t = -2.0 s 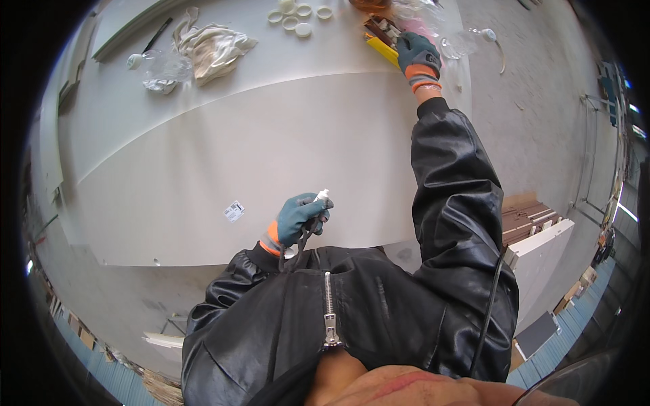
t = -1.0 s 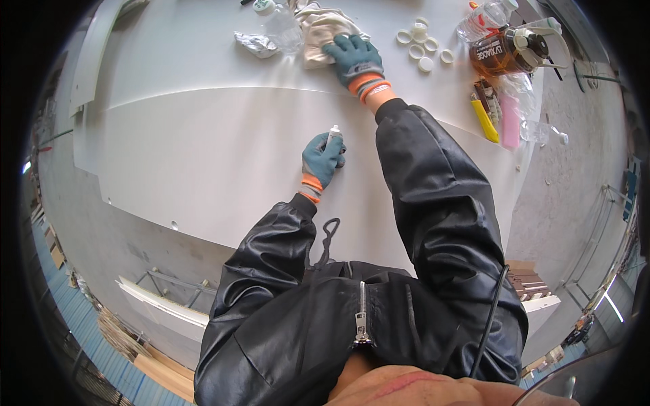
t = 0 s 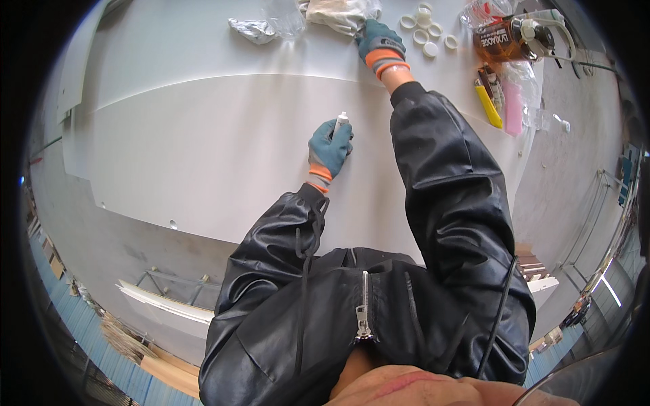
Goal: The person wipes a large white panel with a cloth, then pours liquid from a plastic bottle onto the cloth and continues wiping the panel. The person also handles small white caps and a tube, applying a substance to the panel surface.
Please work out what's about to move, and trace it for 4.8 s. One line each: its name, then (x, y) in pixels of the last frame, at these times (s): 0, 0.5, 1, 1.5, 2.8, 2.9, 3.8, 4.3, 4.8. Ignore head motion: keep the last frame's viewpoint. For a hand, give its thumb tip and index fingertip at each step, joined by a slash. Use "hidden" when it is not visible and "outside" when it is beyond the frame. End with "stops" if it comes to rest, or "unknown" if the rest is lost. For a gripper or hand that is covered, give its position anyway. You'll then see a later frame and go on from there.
small white tube: (341, 123) (332, 113) (467, 264) (491, 298) (492, 315) (492, 315) (495, 313) stops
translucent plastic spatula: hidden hidden hidden (502, 308) (503, 330) stops
left hand: (347, 125)/(348, 125) (340, 117)/(344, 118) (468, 269)/(468, 261) (490, 304)/(491, 295) (488, 319)/(495, 313) (488, 318)/(495, 313) (490, 316)/(498, 312) (490, 315)/(498, 312) (488, 311)/(495, 307)
right hand: (362, 39)/(368, 27) (415, 108)/(407, 91) (460, 269)/(449, 265) (496, 310)/(502, 305) (498, 326)/(506, 324) stops

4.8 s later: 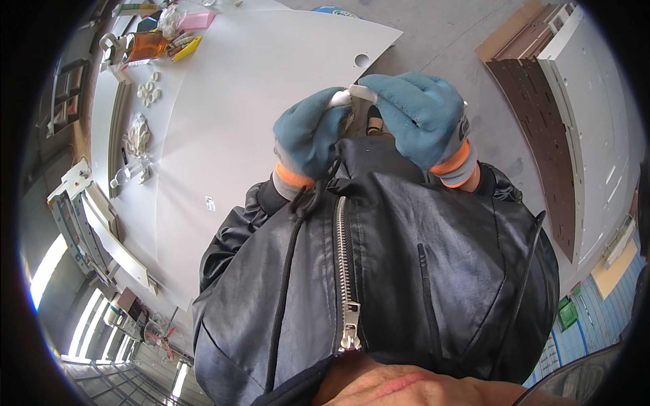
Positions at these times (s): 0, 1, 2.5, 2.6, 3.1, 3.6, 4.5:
small white tube: (339, 98) (315, 62) stops
translucent plastic spatula: (364, 93) (419, 46) (411, 41) (412, 41) (410, 38) (413, 39) (418, 44)
left hand: (338, 111)/(341, 93) (320, 65)/(316, 58) stops
right hand: (382, 97)/(369, 81) (427, 54)/(423, 43) (423, 48)/(417, 39) (423, 48)/(418, 39) (422, 45)/(416, 36) (425, 45)/(421, 38) (420, 50)/(419, 43)

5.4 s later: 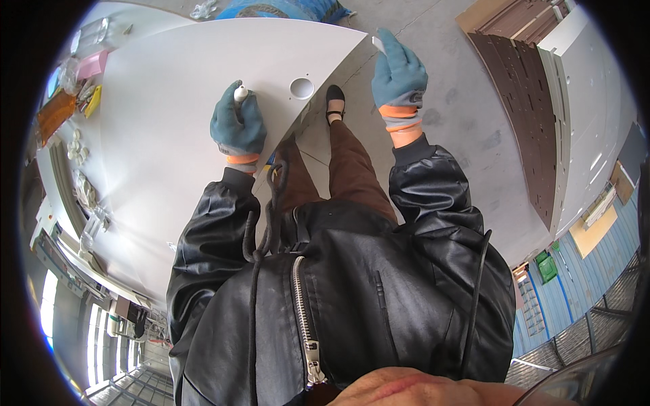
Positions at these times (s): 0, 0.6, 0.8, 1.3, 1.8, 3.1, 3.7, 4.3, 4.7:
small white tube: (241, 94) (242, 95) (241, 95) (242, 95) (241, 95) (242, 95) (265, 88) (293, 100) (294, 101)
translucent plastic spatula: (379, 45) (375, 43) (374, 43) (373, 44) (374, 40) (405, 26) (361, 83) (327, 104) (326, 105)
left hand: (248, 96)/(239, 84) (249, 96)/(241, 84) (249, 97)/(241, 84) (250, 97)/(242, 83) (249, 96)/(241, 83) (249, 96)/(241, 83) (271, 96)/(265, 80) (301, 112)/(296, 87) (303, 114)/(296, 89)
right hand: (380, 54)/(383, 32) (381, 48)/(384, 30) (377, 49)/(383, 30) (375, 49)/(383, 32) (382, 47)/(387, 34) (408, 33)/(417, 24) (366, 61)/(347, 57) (328, 90)/(313, 90) (322, 97)/(309, 96)

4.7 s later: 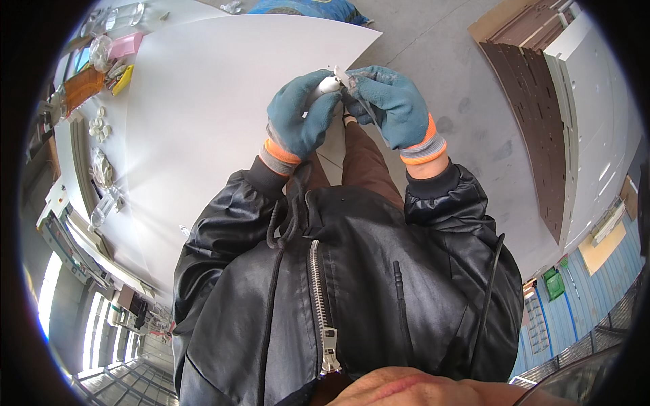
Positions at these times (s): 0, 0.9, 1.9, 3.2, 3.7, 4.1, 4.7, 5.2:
small white tube: (326, 86) (334, 94) (337, 100) (338, 65) (366, 79) (361, 80) (364, 73) (365, 72)
translucent plastic spatula: (354, 90) (368, 78) (359, 104) (409, 75) (387, 79) (379, 83) (393, 74) (390, 72)
left hand: (333, 98)/(328, 76) (336, 104)/(336, 89) (341, 109)/(344, 96) (344, 74)/(345, 65) (366, 88)/(371, 80) (362, 90)/(364, 77) (364, 82)/(368, 70) (368, 81)/(370, 70)
right hand: (352, 82)/(340, 83) (378, 82)/(369, 77) (367, 104)/(357, 105) (409, 87)/(398, 74) (394, 91)/(391, 69) (388, 95)/(385, 74) (397, 86)/(390, 71) (396, 85)/(392, 68)

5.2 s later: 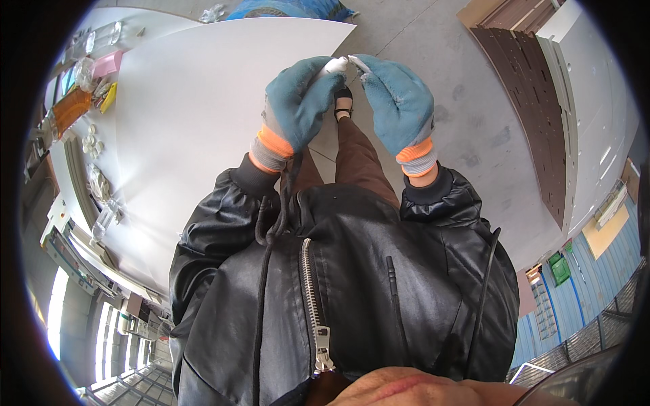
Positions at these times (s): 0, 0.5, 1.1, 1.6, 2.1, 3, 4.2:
small white tube: (334, 67) (335, 67) (294, 44) (280, 53) (284, 53) (292, 50) (294, 50)
translucent plastic spatula: (360, 65) (355, 67) (377, 63) (371, 32) (362, 25) (379, 57) (360, 42)
left hand: (337, 76)/(339, 64) (336, 79)/(338, 68) (299, 50)/(302, 44) (287, 59)/(282, 50) (290, 59)/(284, 48) (297, 55)/(292, 46) (301, 54)/(295, 47)
right hand: (368, 77)/(362, 60) (363, 81)/(359, 62) (380, 75)/(374, 55) (376, 37)/(368, 31) (371, 28)/(364, 22) (383, 41)/(369, 42) (365, 36)/(362, 30)

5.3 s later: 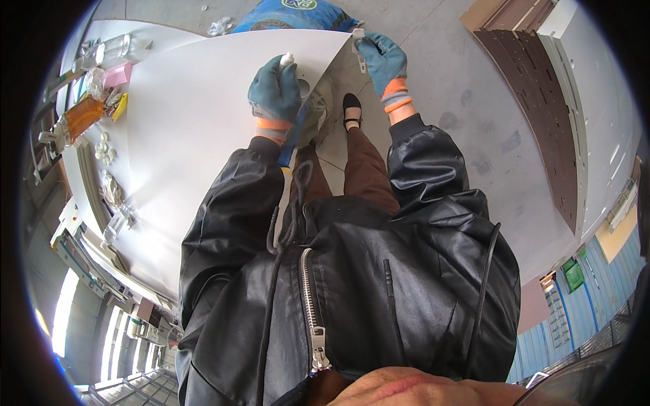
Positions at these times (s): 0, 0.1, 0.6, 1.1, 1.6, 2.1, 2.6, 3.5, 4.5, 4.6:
small white tube: (286, 61) (287, 61) (287, 60) (281, 58) (275, 96) (229, 119) (184, 157) (129, 211) (137, 225) (137, 221)
translucent plastic spatula: (360, 49) (360, 49) (352, 43) (355, 78) (283, 81) (236, 110) (202, 140) (125, 211) (139, 208) (141, 211)
left hand: (293, 65)/(288, 57) (294, 64)/(288, 56) (295, 64)/(288, 56) (288, 60)/(283, 55) (279, 112)/(290, 97) (229, 133)/(251, 117) (178, 168)/(204, 150) (127, 219)/(138, 207) (133, 220)/(140, 222) (135, 212)/(140, 218)
right hand: (358, 41)/(356, 35) (358, 41)/(356, 35) (353, 49)/(355, 43) (360, 61)/(350, 56) (298, 91)/(294, 74) (262, 113)/(238, 103) (215, 142)/(193, 125) (133, 208)/(119, 214) (141, 208)/(137, 207) (143, 212)/(140, 210)

